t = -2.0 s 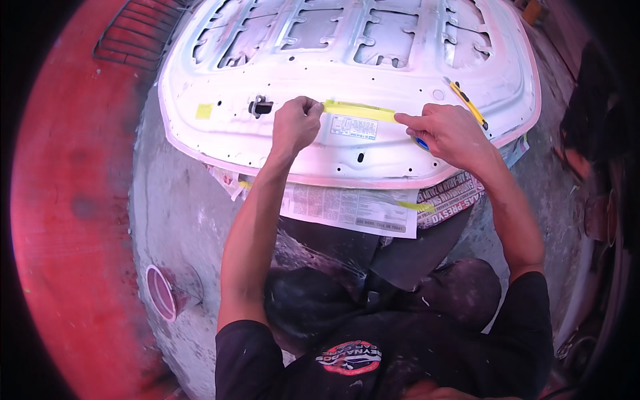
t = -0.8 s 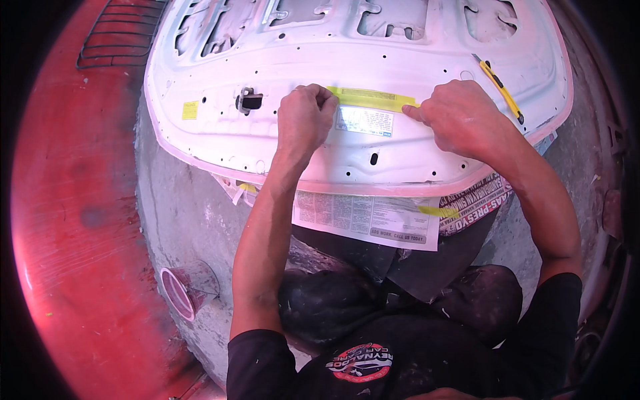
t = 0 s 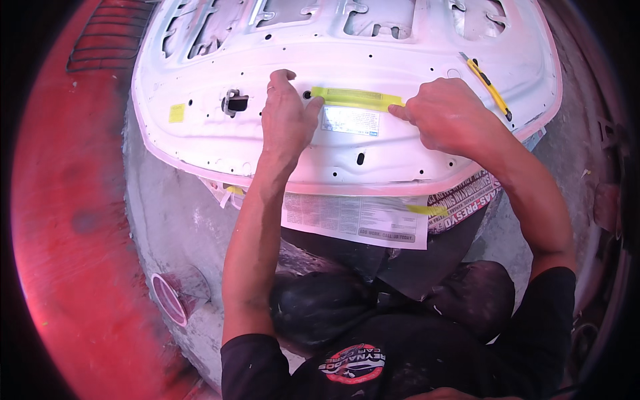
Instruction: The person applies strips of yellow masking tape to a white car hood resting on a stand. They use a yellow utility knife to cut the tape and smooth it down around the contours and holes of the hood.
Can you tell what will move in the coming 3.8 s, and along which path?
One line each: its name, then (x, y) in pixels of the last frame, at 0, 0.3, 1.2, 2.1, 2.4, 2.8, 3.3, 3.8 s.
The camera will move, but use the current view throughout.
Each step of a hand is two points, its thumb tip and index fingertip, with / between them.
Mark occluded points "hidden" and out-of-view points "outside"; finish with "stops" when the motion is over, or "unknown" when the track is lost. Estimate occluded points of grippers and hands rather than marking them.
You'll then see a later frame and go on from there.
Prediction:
roll of yellow masking tape: hidden hidden hidden (447, 143) (454, 103) (407, 158) (419, 126) (439, 157)
left hand: (318, 99)/(296, 83) (318, 100)/(293, 83) (317, 102)/(295, 86) (388, 102)/(361, 85) (391, 119)/(373, 106) (375, 164)/(370, 158) (327, 113)/(325, 126) (318, 114)/(312, 122)
right hand: (431, 118)/(397, 109) (430, 121)/(399, 110) (422, 122)/(404, 116) (421, 127)/(416, 124) (441, 117)/(429, 61) (396, 182)/(375, 140) (408, 143)/(388, 120) (411, 138)/(398, 131)

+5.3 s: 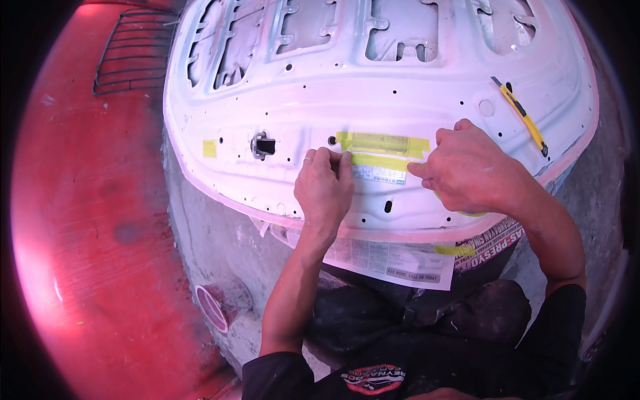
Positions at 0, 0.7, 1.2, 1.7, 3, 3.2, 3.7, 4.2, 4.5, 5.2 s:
roll of yellow masking tape: (468, 209) (463, 207) (464, 208) (460, 200) (414, 226) (412, 223) (418, 207) hidden hidden hidden
left hand: (346, 156)/(337, 165) (347, 156)/(336, 169) (349, 157)/(335, 167) (378, 155)/(344, 142) (388, 205)/(381, 196) (378, 199)/(380, 185) (361, 176)/(347, 160) (348, 160)/(336, 153) stops
right hand: (438, 184)/(429, 176) (437, 182)/(430, 178) (436, 182)/(428, 177) (434, 176)/(424, 171) (413, 238)/(388, 204) (412, 235)/(388, 199) (401, 222)/(375, 190) (436, 193)/(419, 179) stops

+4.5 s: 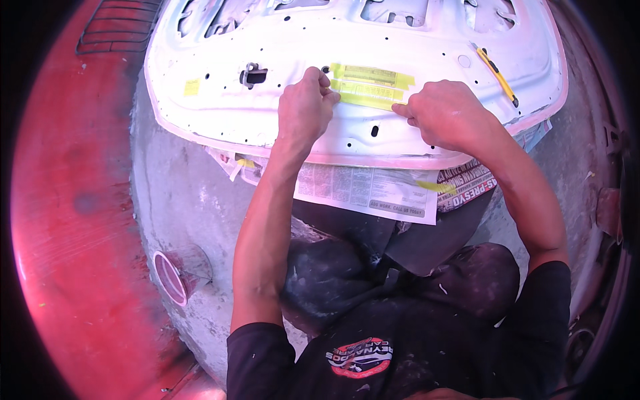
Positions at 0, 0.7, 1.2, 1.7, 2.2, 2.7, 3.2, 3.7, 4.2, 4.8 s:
right hand: (421, 119)/(402, 111) (420, 119)/(403, 110) (421, 119)/(403, 111) (427, 120)/(415, 118) (429, 121)/(415, 118) (423, 119)/(405, 112) stops

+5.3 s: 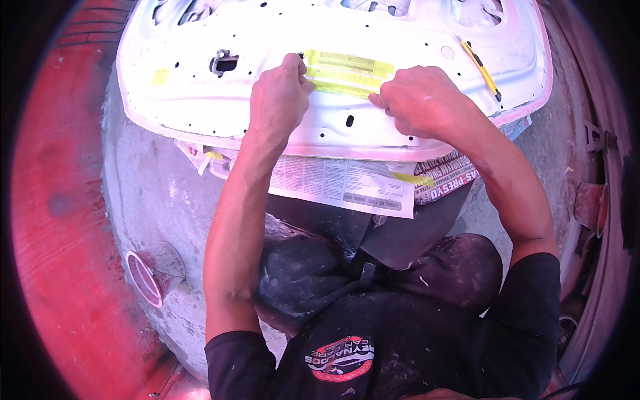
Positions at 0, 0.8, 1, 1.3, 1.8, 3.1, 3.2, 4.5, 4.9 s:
roll of yellow masking tape: hidden (424, 116) (436, 124) (435, 74) (400, 109) hidden hidden (405, 112) (443, 126)
left hand: (308, 84)/(299, 73) (377, 93)/(346, 68) (377, 92)/(348, 70) (380, 115)/(363, 93) (376, 121)/(364, 113) (309, 78)/(308, 64) (309, 77)/(308, 67) (365, 86)/(319, 50) (369, 89)/(323, 47)
right hand: (396, 106)/(392, 105) (399, 103)/(394, 98) (419, 112)/(412, 108) (437, 97)/(420, 49) (394, 141)/(376, 98) (394, 98)/(377, 93) (395, 98)/(378, 94) (395, 97)/(387, 87) (429, 111)/(420, 106)

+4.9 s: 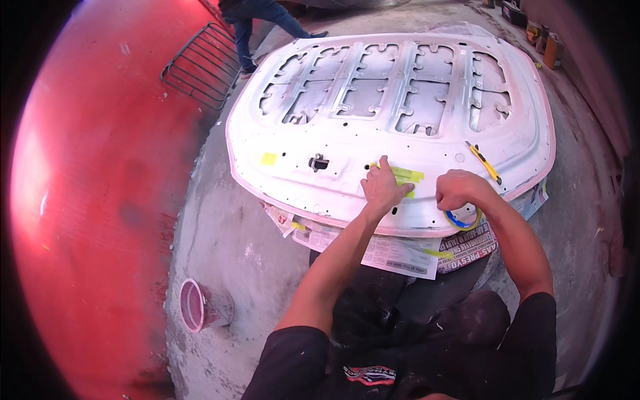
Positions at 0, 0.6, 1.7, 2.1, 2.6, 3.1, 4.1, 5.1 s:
roll of yellow masking tape: (463, 214) (498, 153) (462, 183) (468, 202) stops
yellow utility knife: (484, 162) (484, 162) (484, 162) (485, 164) (478, 154) (443, 178) (422, 182) (424, 181)
left hand: (410, 191)/(381, 162) (395, 186)/(360, 160) (363, 63)/(361, 77) (369, 97)/(357, 104) (393, 178)/(386, 150) (406, 177)/(392, 152) (401, 173)/(397, 155) (403, 173)/(398, 157)
right hand: (445, 201)/(441, 199) (488, 163)/(494, 142) (462, 203)/(460, 189) (490, 172)/(487, 156) (475, 162)/(482, 164) (438, 179)/(444, 183) (423, 190)/(423, 178) (428, 189)/(425, 180)

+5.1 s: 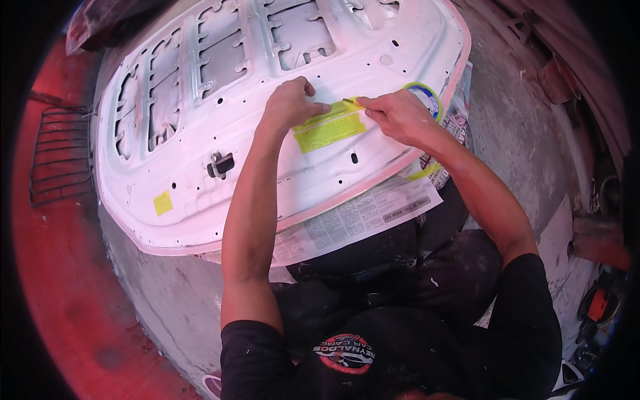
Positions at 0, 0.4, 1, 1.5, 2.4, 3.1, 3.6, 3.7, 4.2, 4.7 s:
yellow utility knife: (362, 105) (359, 101) (359, 103) (360, 103) (359, 110) (365, 127) (366, 136) stops
right hand: (373, 111)/(360, 104) (375, 104)/(358, 97) (380, 108)/(360, 99) (374, 112)/(371, 111) (364, 114)/(365, 112) (365, 124)/(368, 124) (359, 125)/(365, 127) (358, 125)/(364, 127) (357, 124)/(357, 112) (361, 128)/(365, 130)

